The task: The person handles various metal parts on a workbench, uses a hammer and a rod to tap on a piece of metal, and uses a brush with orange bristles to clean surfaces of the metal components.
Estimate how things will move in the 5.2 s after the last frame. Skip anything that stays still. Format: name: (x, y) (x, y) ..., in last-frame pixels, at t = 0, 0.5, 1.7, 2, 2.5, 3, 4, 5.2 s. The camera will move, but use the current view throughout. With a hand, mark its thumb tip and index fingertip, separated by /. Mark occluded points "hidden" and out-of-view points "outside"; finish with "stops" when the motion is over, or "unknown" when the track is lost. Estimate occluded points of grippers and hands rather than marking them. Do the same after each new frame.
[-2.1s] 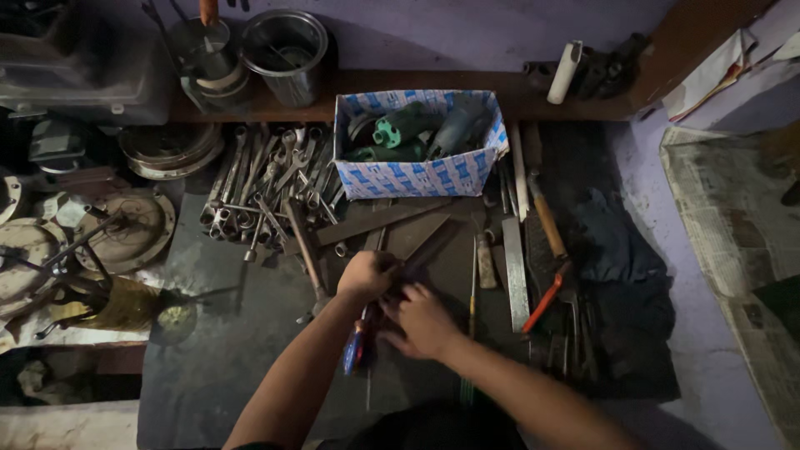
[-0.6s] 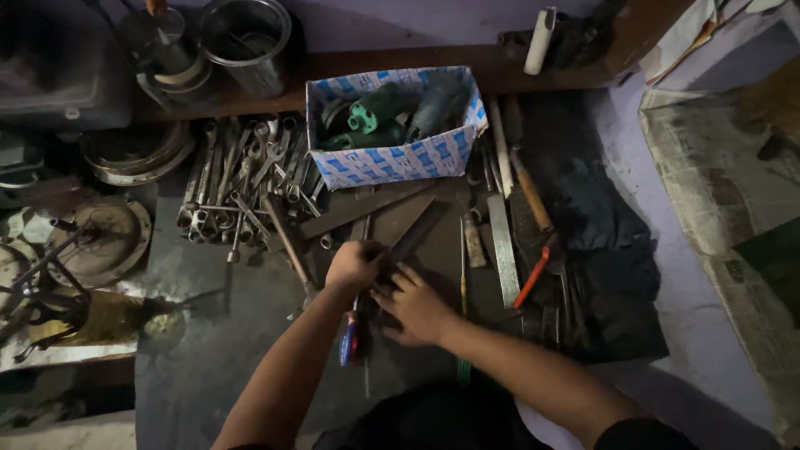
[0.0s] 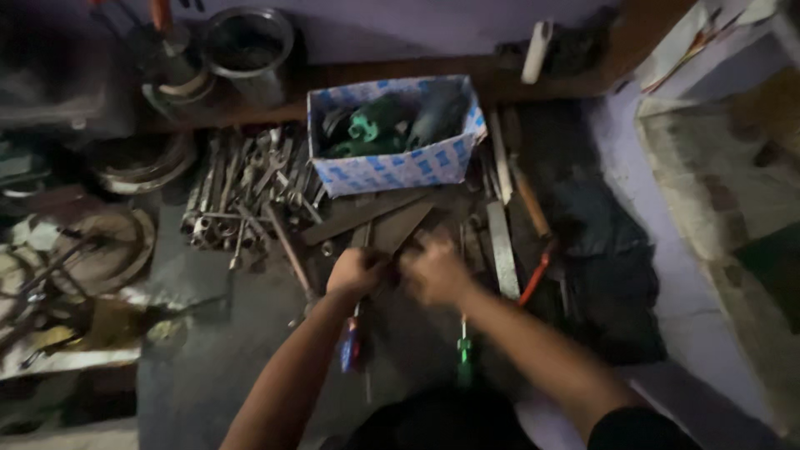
rusty metal angle bar: (398, 243) (396, 242) (399, 245) (401, 246) (398, 245) (400, 248) (374, 240) (389, 241)
dark folded sandpaper piece: hidden hidden hidden (436, 222) (431, 230) (471, 236) (469, 241) (463, 237)
left hand: (385, 261)/(385, 253) (384, 260)/(384, 253) (386, 260)/(388, 255) (384, 263)/(384, 254) (381, 270)/(382, 260) (381, 267)/(380, 251) (372, 226)/(373, 223) (384, 253)/(377, 250)
right hand: (411, 287)/(409, 264) (409, 286)/(404, 266) (395, 290)/(397, 281) (408, 245)/(422, 224) (421, 255)/(421, 234) (479, 226)/(483, 221) (472, 228)/(472, 228) (453, 235)/(456, 229)

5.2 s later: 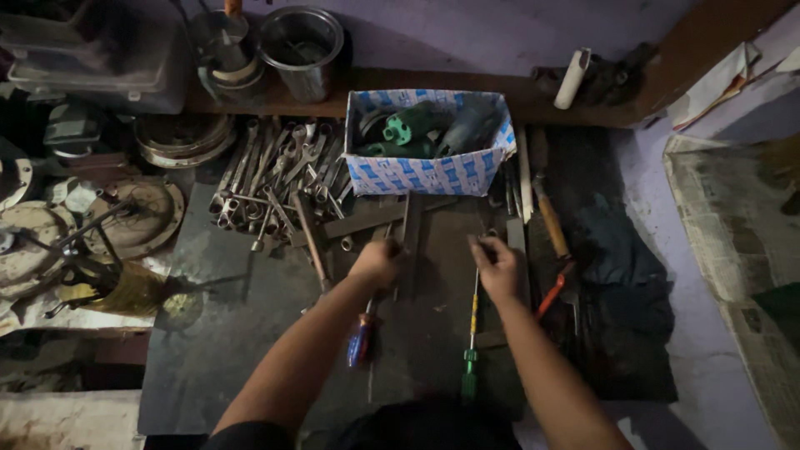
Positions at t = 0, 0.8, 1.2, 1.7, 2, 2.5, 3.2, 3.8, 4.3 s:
dark folded sandpaper piece: (482, 250) (410, 286) (411, 269) (417, 259) (421, 251) (418, 261) (407, 297) (415, 295) (421, 258)
right hand: (473, 247)/(477, 242) (419, 292)/(411, 283) (418, 275)/(410, 265) (417, 276)/(410, 268) (421, 255)/(418, 247) (419, 262)/(415, 253) (411, 304)/(408, 297) (410, 306)/(409, 296) (419, 265)/(418, 245)

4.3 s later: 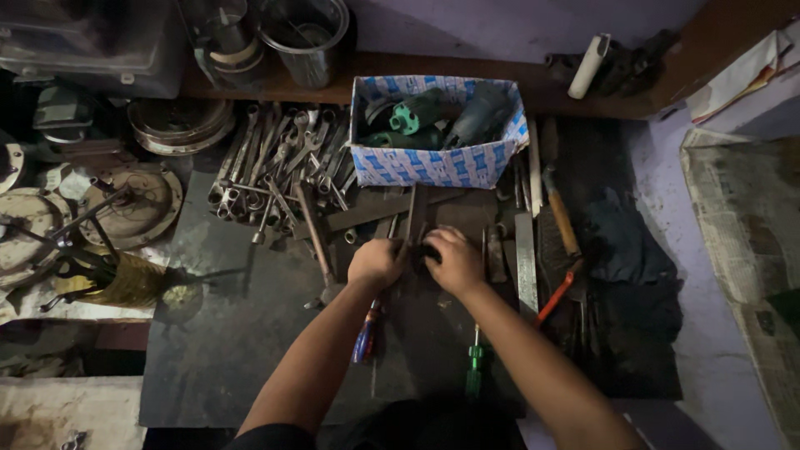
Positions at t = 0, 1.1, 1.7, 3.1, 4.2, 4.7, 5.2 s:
dark folded sandpaper piece: (430, 251) (426, 258) hidden (431, 216) (438, 211) (433, 238) (428, 265)
right hand: (429, 258)/(427, 238) (421, 289)/(414, 263) (429, 259)/(421, 241) (425, 254)/(421, 222) (420, 231)/(425, 209) (425, 261)/(425, 232) (422, 291)/(424, 286)

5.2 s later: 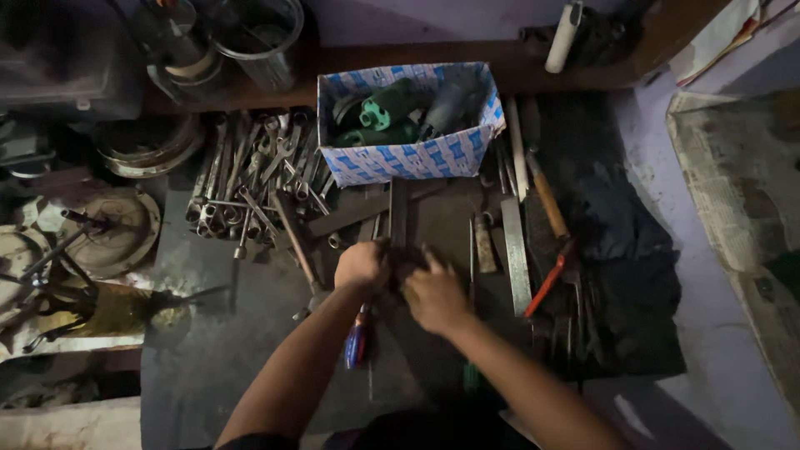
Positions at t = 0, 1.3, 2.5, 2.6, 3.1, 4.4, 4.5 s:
dark folded sandpaper piece: (411, 264) (413, 192) (411, 193) (411, 232) (408, 216) (411, 247) (409, 201)
left hand: (392, 254)/(393, 242) (395, 251)/(393, 244) (392, 255)/(390, 248) (390, 253)/(390, 247) (389, 256)/(390, 247) (390, 232)/(386, 240) (390, 237)/(384, 244)
right hand: (407, 291)/(409, 286) (405, 222)/(400, 202) (404, 226)/(395, 206) (412, 263)/(397, 237) (406, 250)/(391, 221) (413, 282)/(400, 257) (407, 235)/(393, 209)

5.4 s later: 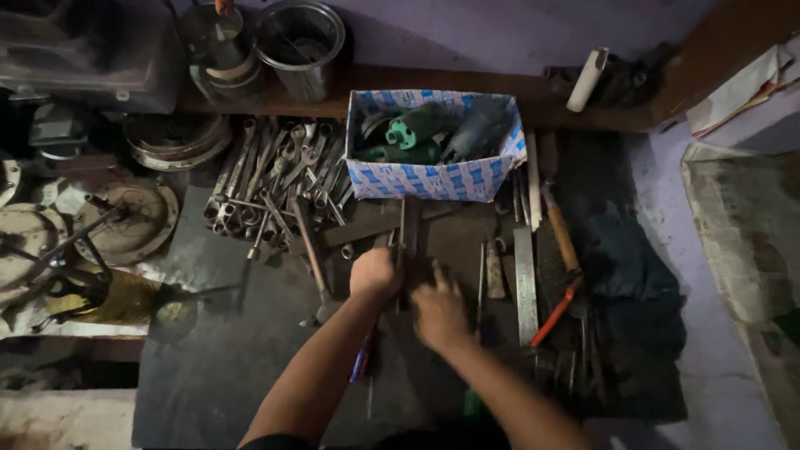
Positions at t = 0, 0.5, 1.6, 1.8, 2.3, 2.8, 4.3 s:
dark folded sandpaper piece: (421, 275) (419, 271) (426, 250) (423, 219) (430, 208) (433, 266) (445, 276)
orange-handled brush: (555, 314) (555, 314) (555, 314) (555, 314) (555, 314) (555, 314) (612, 258)
right hand: (417, 303)/(410, 280) (422, 312)/(413, 294) (420, 277)/(410, 251) (418, 247)/(408, 224) (419, 238)/(411, 216) (448, 285)/(444, 257) (595, 263)/(620, 249)

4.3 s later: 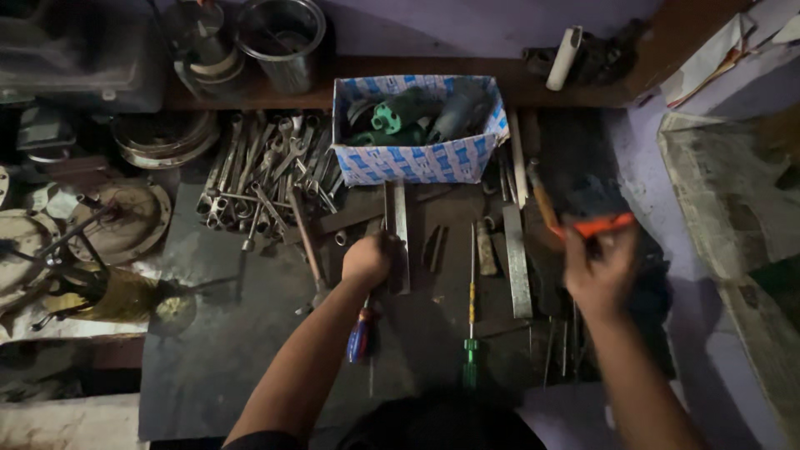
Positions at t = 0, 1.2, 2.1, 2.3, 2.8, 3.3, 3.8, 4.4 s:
orange-handled brush: (588, 228) (424, 228) (431, 246) (447, 206) (439, 245) (463, 185) (452, 298) (518, 267)
left hand: (392, 243)/(387, 242) (392, 252)/(390, 242) (394, 243)/(391, 238) (393, 245)/(392, 237) (393, 247)/(392, 242) (393, 248)/(393, 237) (394, 249)/(391, 242) (410, 248)/(400, 245)
right hand: (572, 233)/(594, 218) (417, 220)/(423, 209) (421, 246)/(427, 245) (438, 209)/(443, 208) (430, 246)/(437, 248) (445, 188)/(452, 187) (442, 297)/(449, 298) (503, 266)/(511, 267)

